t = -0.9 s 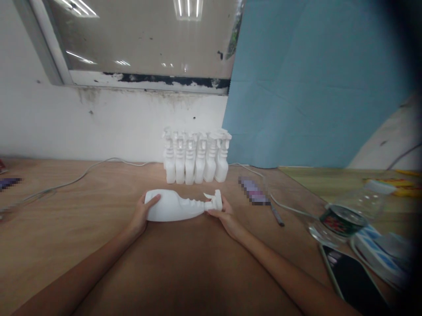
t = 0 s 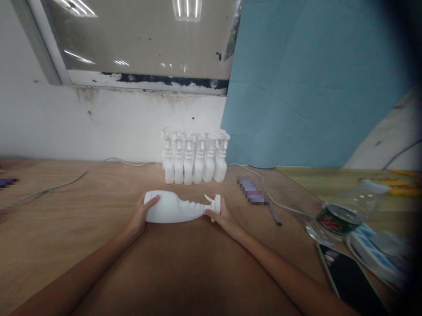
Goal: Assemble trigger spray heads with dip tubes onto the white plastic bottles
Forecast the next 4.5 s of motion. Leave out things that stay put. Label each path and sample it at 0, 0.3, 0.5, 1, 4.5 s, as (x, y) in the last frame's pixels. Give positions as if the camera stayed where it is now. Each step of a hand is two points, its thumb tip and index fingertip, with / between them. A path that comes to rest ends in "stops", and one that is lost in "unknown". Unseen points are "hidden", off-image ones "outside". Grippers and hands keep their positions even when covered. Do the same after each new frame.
white plastic bottle: (169, 207) (169, 207) (169, 207) (168, 207) (155, 167)
white trigger spray head: (215, 204) (215, 204) (215, 204) (216, 204) (153, 140)
left hand: (159, 196)/(158, 193) (158, 196)/(158, 193) (159, 196)/(158, 193) (158, 195)/(156, 192) (160, 178)/(151, 170)
right hand: (205, 210)/(212, 198) (204, 213)/(212, 200) (204, 213)/(210, 198) (204, 210)/(211, 216) (266, 145)/(266, 143)

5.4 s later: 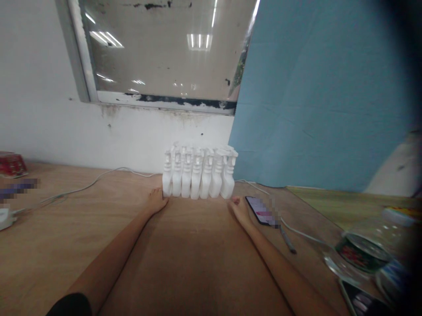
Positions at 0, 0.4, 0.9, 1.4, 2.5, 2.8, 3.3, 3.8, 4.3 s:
right hand: (231, 201)/(233, 200) (230, 202)/(228, 204) (226, 206)/(225, 209) (225, 206)/(224, 209) (218, 206)/(222, 211) stops

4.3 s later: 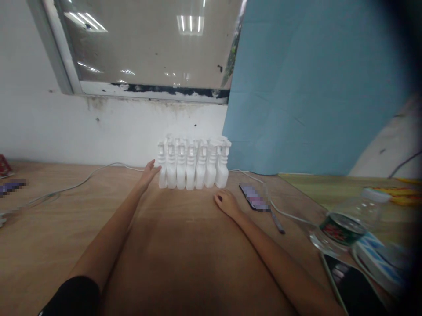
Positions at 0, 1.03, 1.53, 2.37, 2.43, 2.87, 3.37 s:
white plastic bottle: (162, 174) (182, 178) (199, 221) (204, 215) (205, 210) (214, 191) (196, 195)
white trigger spray head: (161, 146) (168, 121) (223, 164) (229, 164) (228, 164) (232, 161) (238, 164)
left hand: (160, 165)/(156, 160) (183, 169)/(177, 154) (214, 207)/(209, 191) (205, 207)/(211, 185) (206, 202)/(210, 180) (220, 210)/(211, 178) (194, 211)/(205, 183)
right hand: (216, 195)/(217, 200) (215, 173)/(214, 170) (217, 173)/(223, 172) (221, 174)/(218, 170) (221, 174)/(219, 168) (222, 170)/(230, 168) (233, 172)/(222, 161)

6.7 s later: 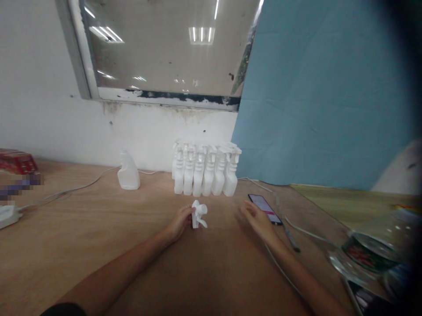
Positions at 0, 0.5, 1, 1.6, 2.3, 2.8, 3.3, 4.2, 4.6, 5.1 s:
white trigger spray head: (198, 214) (194, 214) (194, 212) (192, 215) (196, 221) (194, 225) (195, 225) (194, 227) (192, 221) (194, 225)
slim metal hand tool: (291, 239) hidden hidden (223, 232) (221, 241) (225, 243) (225, 244) (226, 245) (217, 248) (215, 254)
left hand: (197, 207)/(198, 211) (193, 205)/(196, 208) (193, 204)/(196, 207) (194, 203)/(192, 212) (200, 214)/(197, 218) (200, 214)/(196, 222) (201, 214)/(195, 223) (201, 218)/(197, 224) (199, 209)/(193, 219) unknown

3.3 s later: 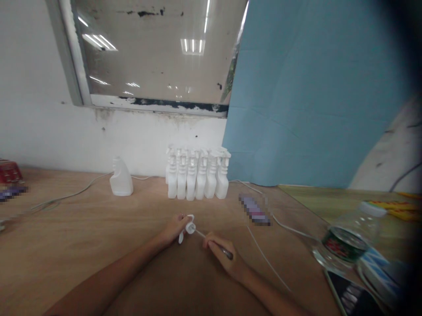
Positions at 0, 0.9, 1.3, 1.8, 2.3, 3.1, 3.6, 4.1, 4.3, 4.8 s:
white trigger spray head: (188, 227) (187, 230) (185, 224) (186, 227) (188, 231) (188, 217) (191, 222) (193, 225) stops
slim metal hand tool: (216, 244) (217, 245) (209, 248) (208, 255) (210, 260) (228, 227) (235, 229) (235, 229) (236, 229) (240, 228)
right hand: (210, 242)/(208, 251) (211, 242)/(209, 257) (203, 251)/(196, 252) (201, 257)/(193, 243) (202, 255)/(191, 240) (222, 224)/(217, 222) (227, 220)/(224, 229) (225, 221)/(223, 231) (226, 220)/(223, 230) (231, 218)/(225, 225)

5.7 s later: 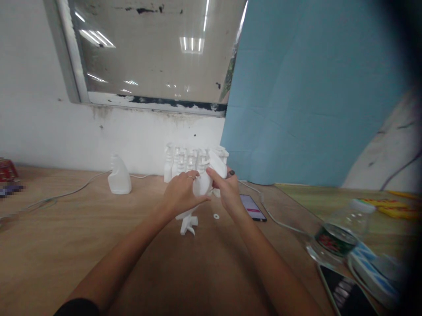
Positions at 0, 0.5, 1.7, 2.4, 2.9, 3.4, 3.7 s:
slim metal hand tool: (231, 173) (224, 169) (297, 156) (267, 164) hidden hidden hidden
white plastic bottle: (200, 188) (186, 202) (158, 183) (143, 180) (145, 181) (150, 184) (150, 184)
white trigger spray head with dip tube: (218, 164) (208, 163) (292, 143) (252, 157) (241, 184) (240, 180) (240, 177)
left hand: (209, 198)/(199, 176) (199, 193)/(199, 180) (162, 167)/(150, 161) (147, 168)/(131, 162) (150, 171)/(135, 162) (142, 155)/(131, 150) (167, 157)/(165, 161)
right hand: (207, 168)/(210, 169) (208, 174)/(211, 162) (287, 146)/(281, 149) (253, 158)/(259, 169) (239, 186)/(242, 189) unknown

